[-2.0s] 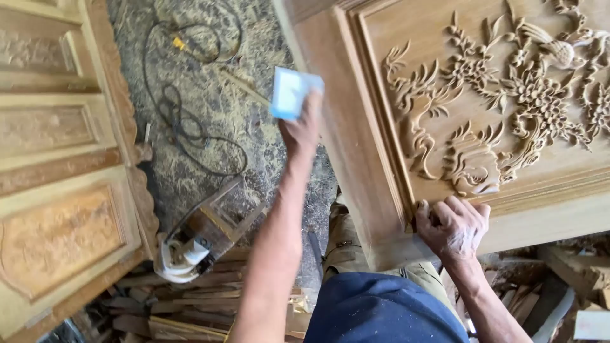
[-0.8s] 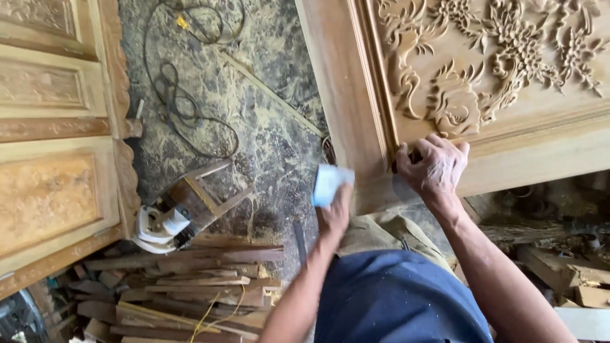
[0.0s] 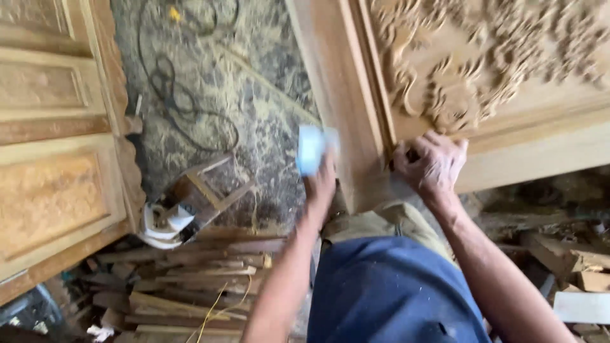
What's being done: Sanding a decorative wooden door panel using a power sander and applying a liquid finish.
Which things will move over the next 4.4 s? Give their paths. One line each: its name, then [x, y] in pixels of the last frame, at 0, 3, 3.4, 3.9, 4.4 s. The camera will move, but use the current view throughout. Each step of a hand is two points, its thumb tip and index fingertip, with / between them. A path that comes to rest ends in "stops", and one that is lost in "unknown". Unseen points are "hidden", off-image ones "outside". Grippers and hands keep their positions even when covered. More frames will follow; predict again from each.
folded blue sandpaper: [315, 150] [195, 97] outside outside outside
carved wooden door panel: [462, 71] [504, 43] [488, 48] [491, 96] outside
left hand: [329, 153]/[330, 146] [214, 108]/[205, 99] outside outside [357, 18]/[369, 11]
right hand: [404, 145]/[413, 157] [283, 101]/[306, 55] [416, 164]/[470, 195] unknown

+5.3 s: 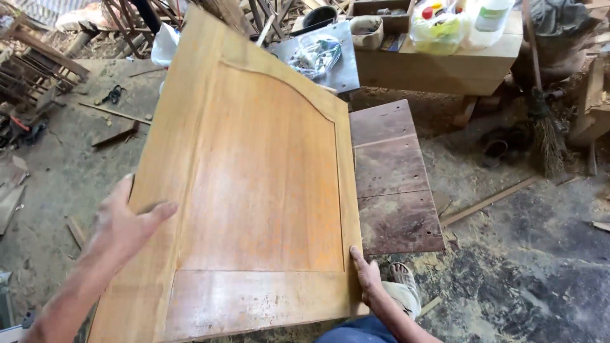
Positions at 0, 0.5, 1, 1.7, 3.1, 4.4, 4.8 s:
carved wooden door panel: [257, 181] [323, 197] [418, 207] [400, 176] [373, 213] [344, 225] [344, 225]
left hand: [172, 203]/[135, 178] [234, 225]/[218, 199] [328, 240]/[312, 223] [321, 257]/[311, 242] [295, 285]/[295, 272] [211, 236]/[206, 227] [155, 238]/[141, 239]
right hand: [354, 247]/[364, 262] [431, 259]/[434, 283] [566, 268]/[574, 315] [534, 239]/[539, 266] [415, 338]/[419, 330] [319, 291]/[324, 294] [322, 292]/[329, 292]

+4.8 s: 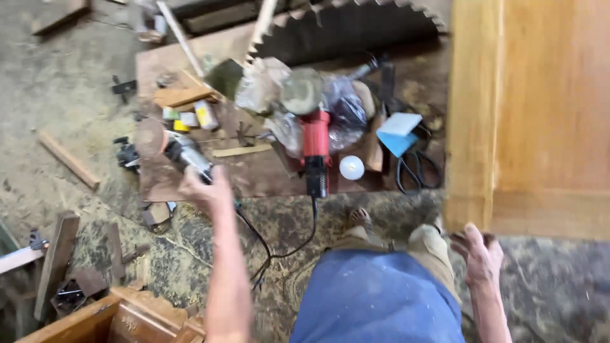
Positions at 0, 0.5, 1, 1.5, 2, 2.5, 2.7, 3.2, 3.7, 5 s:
grey power sander with orange pad: [188, 157] [195, 161] [215, 243] outside outside [498, 277] [504, 274] [511, 266] [510, 267] outside
left hand: [223, 167]/[203, 169] [221, 168]/[186, 171] [242, 300]/[238, 267] [577, 338]/[564, 291] [532, 323]/[549, 308] [471, 171]/[487, 149] [472, 171]/[487, 149] [477, 171]/[487, 151] [475, 170]/[487, 150] [493, 159]/[486, 152]
right hand: [472, 226]/[473, 225] [432, 254]/[436, 249] [419, 276]/[413, 259] outside outside [478, 295]/[498, 284] [480, 290]/[498, 282] [482, 279]/[509, 266] [486, 282]/[510, 272] outside

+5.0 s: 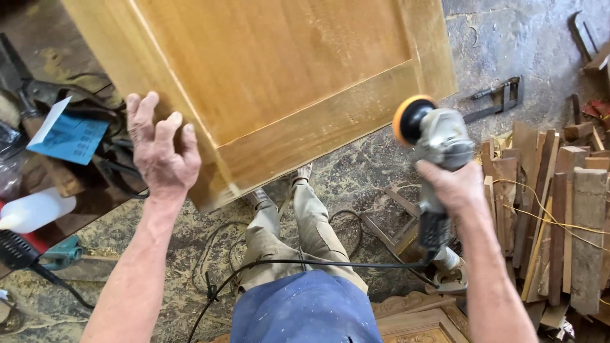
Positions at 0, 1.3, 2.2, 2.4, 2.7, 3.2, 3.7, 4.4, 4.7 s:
grey power sander with orange pad: [440, 157] [272, 206] [420, 152] [452, 133] [415, 144] [288, 197] [251, 220] [336, 181] [379, 166]
left hand: [188, 122]/[179, 116] [181, 119]/[179, 114] [185, 118]/[181, 111] [184, 117]/[183, 113] [184, 115]/[183, 109] [180, 114]/[178, 109] [172, 117]/[172, 110] [178, 118]/[172, 114] [180, 117]/[173, 114]
right hand: [413, 169]/[429, 165] [268, 235]/[292, 207] [388, 171]/[407, 166] [426, 152]/[440, 144] [391, 165]/[403, 157] [274, 225]/[299, 200] [252, 249]/[276, 220] [315, 205]/[341, 175] [356, 192]/[374, 179]

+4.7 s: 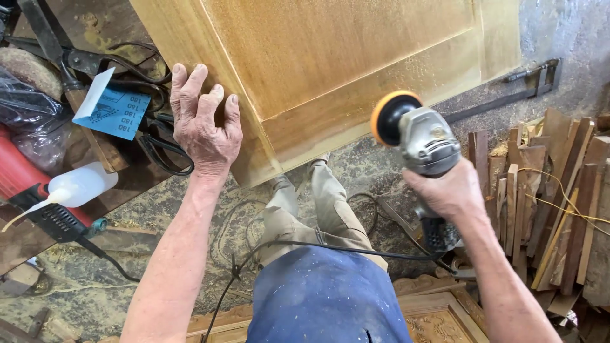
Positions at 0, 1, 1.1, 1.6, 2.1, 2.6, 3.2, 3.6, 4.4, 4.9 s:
grey power sander with orange pad: [429, 152] [557, 127] [549, 127] [469, 126] [325, 176] [256, 215] [426, 150] [547, 111] [492, 125] [282, 208]
right hand: [403, 178]/[420, 165] [523, 134]/[532, 124] [509, 141]/[519, 129] [426, 153]/[442, 146] [315, 199]/[347, 179] [272, 236]/[296, 207] [392, 175]/[412, 167] [505, 126]/[514, 121] [454, 149]/[464, 141] [288, 223]/[314, 198]

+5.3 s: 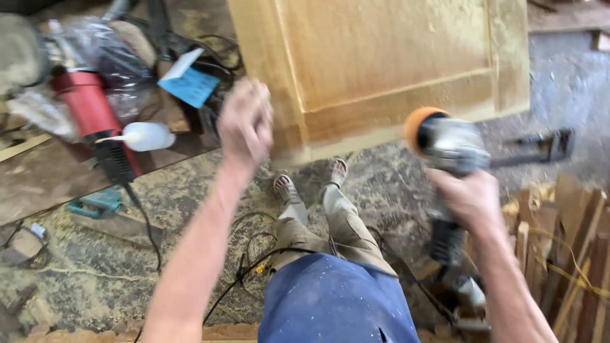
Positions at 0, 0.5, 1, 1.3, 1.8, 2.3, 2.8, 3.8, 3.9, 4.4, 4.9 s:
carved wooden door panel: [386, 43] [386, 43] [386, 43] [386, 43] [386, 43] [351, 22] [358, 38] [357, 16] [348, 15] outside outside
grey power sander with orange pad: [453, 167] [438, 164] [144, 224] outside outside outside outside stops
small white squeeze bottle: [147, 136] [147, 136] [147, 136] [147, 136] [147, 136] [147, 136] [148, 138] [259, 159] [277, 158] [369, 95] [376, 43]
left hand: [261, 108]/[266, 105] [372, 263]/[387, 253] [186, 297]/[124, 290] [26, 262]/outside outside outside [162, 155]/[122, 119] [273, 170]/[240, 135] [290, 171]/[268, 142] [380, 104]/[364, 74] [390, 49]/[368, 34]
right hand: [427, 179]/[434, 180] [435, 182]/[411, 166] [203, 310]/[173, 266] [296, 158]/[316, 122] [325, 149]/[382, 154] [300, 164]/[309, 160] [285, 172]/[292, 164] [444, 122]/[431, 127] [447, 118]/[436, 123] [448, 158]/[439, 146] [604, 129]/[590, 121]

